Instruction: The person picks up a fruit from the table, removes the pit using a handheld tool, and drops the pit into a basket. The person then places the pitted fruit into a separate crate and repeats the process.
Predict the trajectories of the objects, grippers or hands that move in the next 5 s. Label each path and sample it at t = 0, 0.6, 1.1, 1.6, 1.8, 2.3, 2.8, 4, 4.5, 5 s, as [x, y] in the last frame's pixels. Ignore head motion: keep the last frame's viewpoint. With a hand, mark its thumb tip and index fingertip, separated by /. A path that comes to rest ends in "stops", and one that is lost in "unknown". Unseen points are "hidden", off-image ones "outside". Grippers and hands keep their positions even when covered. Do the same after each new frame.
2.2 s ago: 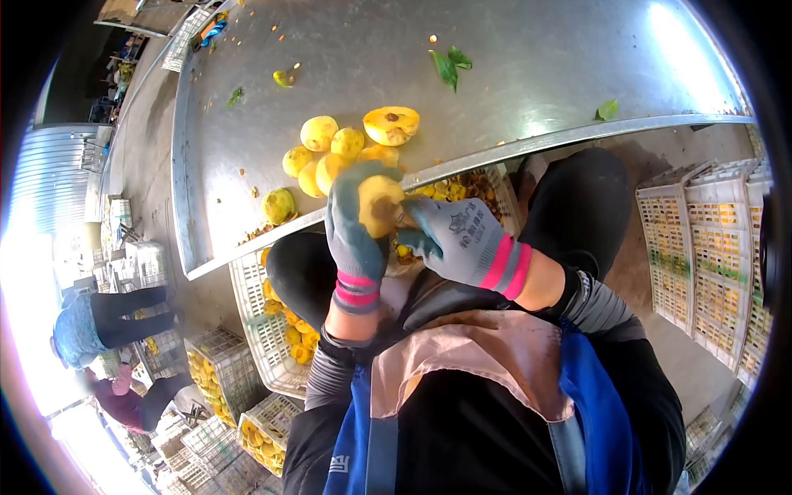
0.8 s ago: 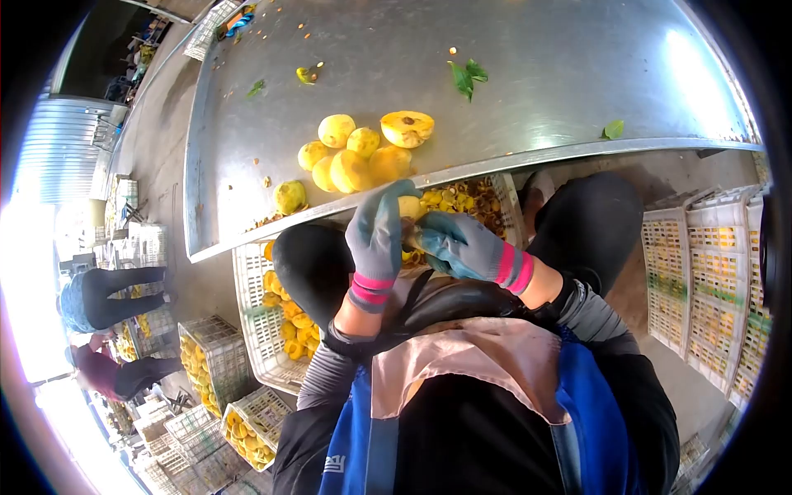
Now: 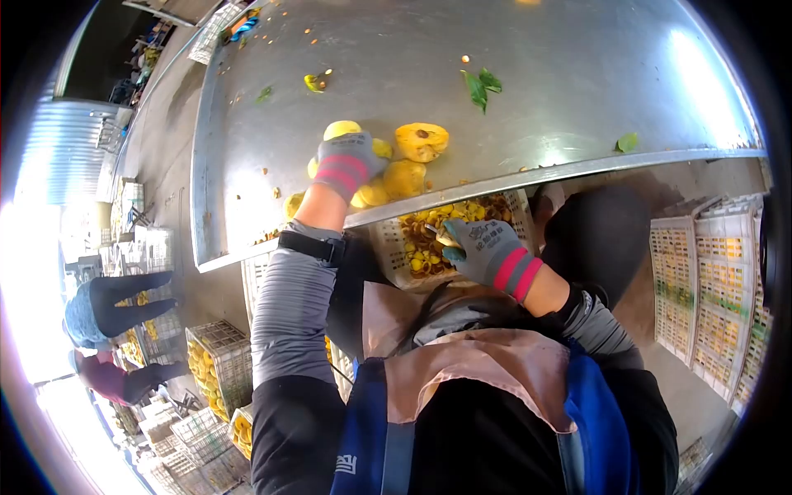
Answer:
small pitting knife with wooden handle: [443, 236] [441, 207] [431, 213] [428, 234] [436, 237] [431, 246] [460, 256] [408, 206] [420, 228] [450, 241]
yellow peach half: [377, 150] [374, 167] [405, 207] [407, 227] [409, 224] [418, 218] hidden hidden hidden hidden
yellow peach half: [313, 168] [313, 168] [313, 168] [313, 168] [313, 168] [313, 168] [313, 168] [375, 198] [399, 211] [405, 207]
left hand: [387, 164]/[371, 145] [349, 180]/[367, 133] [434, 214]/[401, 166] [419, 219]/[423, 194] [404, 202]/[417, 184] [403, 215]/[416, 193] [254, 266]/[251, 258] [365, 198]/[376, 164] [379, 189]/[404, 178] [388, 201]/[387, 180]
right hand: [448, 251]/[456, 234] [437, 231]/[439, 194] [429, 234]/[437, 195] [437, 252]/[439, 226] [434, 252]/[435, 216] [433, 272]/[423, 252] [463, 266]/[466, 246] [413, 231]/[414, 195] [423, 245]/[424, 216] [448, 235]/[428, 249]

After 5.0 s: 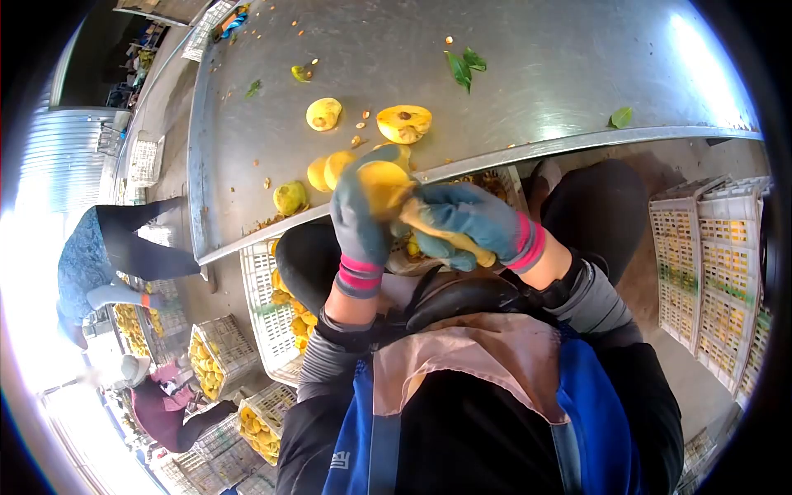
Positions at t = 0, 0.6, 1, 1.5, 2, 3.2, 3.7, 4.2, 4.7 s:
small pitting knife with wooden handle: [423, 219] [418, 234] [389, 204] [393, 186] [399, 186] [400, 203] [406, 203] [410, 216] [405, 212]
yellow peach half: [318, 174] [314, 177] [291, 162] [351, 176] [368, 176] [368, 198] [381, 195] [388, 203] [386, 191]
left hand: [364, 183]/[366, 162] [313, 195]/[312, 151] [277, 179]/[287, 136] [377, 178]/[341, 142] [339, 191]/[344, 151] [388, 193]/[359, 166] [395, 190]/[359, 167] [373, 181]/[379, 167] [358, 193]/[361, 166]
right hand: [419, 213]/[403, 229] [422, 249]/[422, 220] [396, 225]/[389, 191] [390, 206]/[399, 173] [394, 213]/[401, 171] [402, 229]/[410, 198] [404, 223]/[404, 200] [405, 234]/[408, 203] [400, 225]/[398, 220]

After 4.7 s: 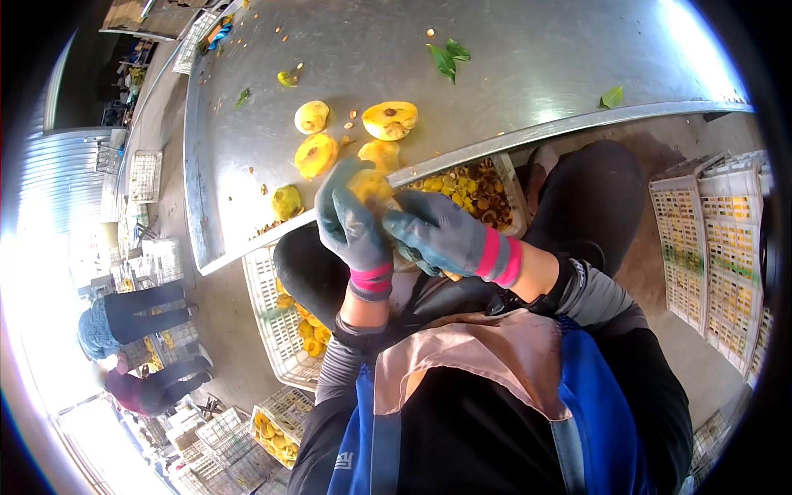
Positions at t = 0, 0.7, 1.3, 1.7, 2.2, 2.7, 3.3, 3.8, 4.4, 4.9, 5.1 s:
small pitting knife with wooden handle: [392, 209] [391, 209] [399, 218] [403, 221] [412, 227] [411, 236] [449, 218] [409, 200] [378, 166] [391, 193] [398, 201]
yellow peach half: [370, 189] [376, 188] [387, 191] [390, 198] [401, 205] [397, 215] hidden hidden hidden hidden hidden
yellow peach half: [312, 116] [312, 116] [312, 116] [312, 116] [312, 116] [312, 116] [312, 116] [312, 109] [346, 167] [364, 182] [372, 192]
left hand: [342, 194]/[345, 167] [349, 189]/[356, 164] [370, 180]/[375, 168] [369, 189]/[380, 174] [385, 197]/[399, 185] [367, 196]/[398, 192] [248, 284]/[244, 281] [321, 117]/[314, 90] [307, 159]/[338, 132] [377, 176]/[360, 151] [367, 174]/[375, 149]
right hand: [387, 222]/[386, 217] [387, 229]/[388, 214] [399, 233]/[407, 207] [406, 237]/[402, 209] [416, 239]/[410, 219] [414, 258]/[421, 239] [445, 240]/[441, 217] [410, 216]/[412, 190] [381, 194]/[382, 150] [398, 209]/[398, 177] [404, 220]/[406, 189]

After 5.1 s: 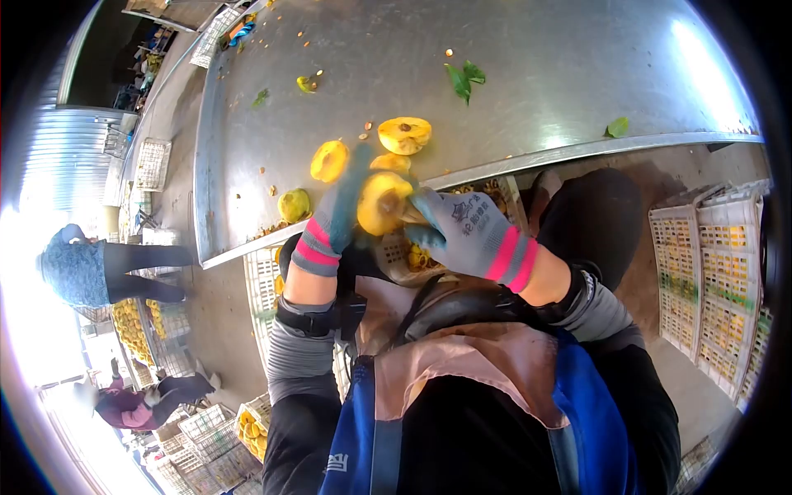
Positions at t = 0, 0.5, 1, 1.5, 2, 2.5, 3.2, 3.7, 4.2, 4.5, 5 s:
small pitting knife with wooden handle: [408, 213] [401, 220] [413, 229] [443, 242] [408, 232] [387, 199] [420, 205] [405, 222] [406, 211] [406, 215] [409, 229]
yellow peach half: [384, 203] [383, 191] [390, 211] [253, 282] hidden hidden hidden hidden hidden hidden hidden
greenish-yellow peach half: [293, 205] [293, 205] [293, 205] [293, 205] [278, 193] [338, 194] [391, 223] [373, 211] [377, 209] [380, 211] [384, 219]
left hand: [381, 185]/[390, 161] [363, 187]/[366, 169] [395, 205]/[391, 180] [235, 270]/[240, 260] [288, 190]/[283, 184] [330, 223]/[321, 157] [371, 208]/[391, 187] [340, 205]/[368, 182] [372, 208]/[359, 184] [353, 214]/[362, 185] [378, 205]/[374, 187]
right hand: [413, 232]/[417, 203] [403, 234]/[401, 209] [412, 236]/[408, 222] [446, 249]/[453, 235] [411, 247]/[411, 222] [381, 225]/[391, 201] [405, 226]/[409, 193] [400, 245]/[403, 213] [408, 232]/[409, 205] [409, 240]/[409, 209] [408, 249]/[409, 219]

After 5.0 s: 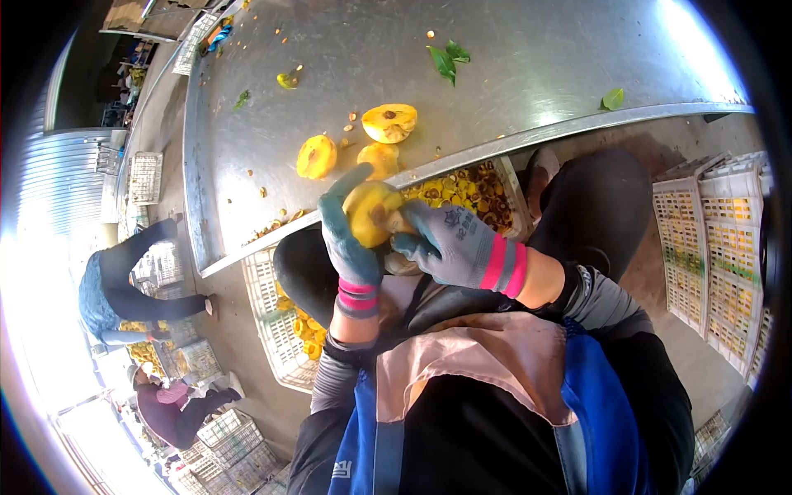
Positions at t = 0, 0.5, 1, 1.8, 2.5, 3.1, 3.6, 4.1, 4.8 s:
small pitting knife with wooden handle: [398, 222] [397, 220] [390, 219] [397, 227] [402, 228] [403, 233] [408, 228] [410, 236] [428, 220]
greenish-yellow peach half: [372, 213] [372, 210] [362, 197] [375, 204] [381, 205] [388, 208] [387, 210] [395, 216] [367, 235]
left hand: [364, 200]/[359, 181] [327, 195]/[364, 168] [343, 206]/[342, 173] [367, 197]/[358, 176] [373, 201]/[360, 176] [378, 201]/[368, 176] [376, 202]/[374, 190] [372, 205]/[385, 189] [325, 215]/[361, 197]
right hand: [399, 244]/[398, 212] [394, 239]/[399, 223] [387, 231]/[385, 243] [400, 245]/[406, 221] [405, 243]/[409, 223] [406, 245]/[412, 231] [426, 240]/[417, 221] [415, 250]/[417, 229] [433, 237]/[424, 219]

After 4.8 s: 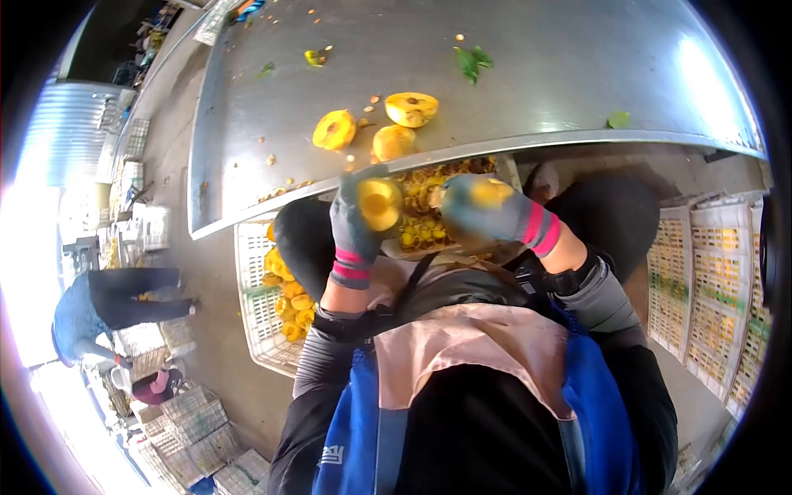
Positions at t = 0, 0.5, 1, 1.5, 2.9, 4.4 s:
small pitting knife with wooden handle: [439, 197] [436, 220] [448, 177] [440, 144] [452, 148] [431, 165]
yellow peach half: [394, 142] [394, 142] [395, 144] [381, 143] [393, 163] [396, 168]
left hand: [341, 177]/[376, 169] [250, 245]/[241, 234] [397, 156]/[411, 123] [402, 147]/[380, 111] [415, 162]/[407, 124] [416, 157]/[411, 130]
right hand: [443, 213]/[435, 197] [436, 229]/[444, 215] [444, 193]/[450, 175] [433, 164]/[440, 135] [434, 164]/[452, 129] [426, 190]/[432, 160]

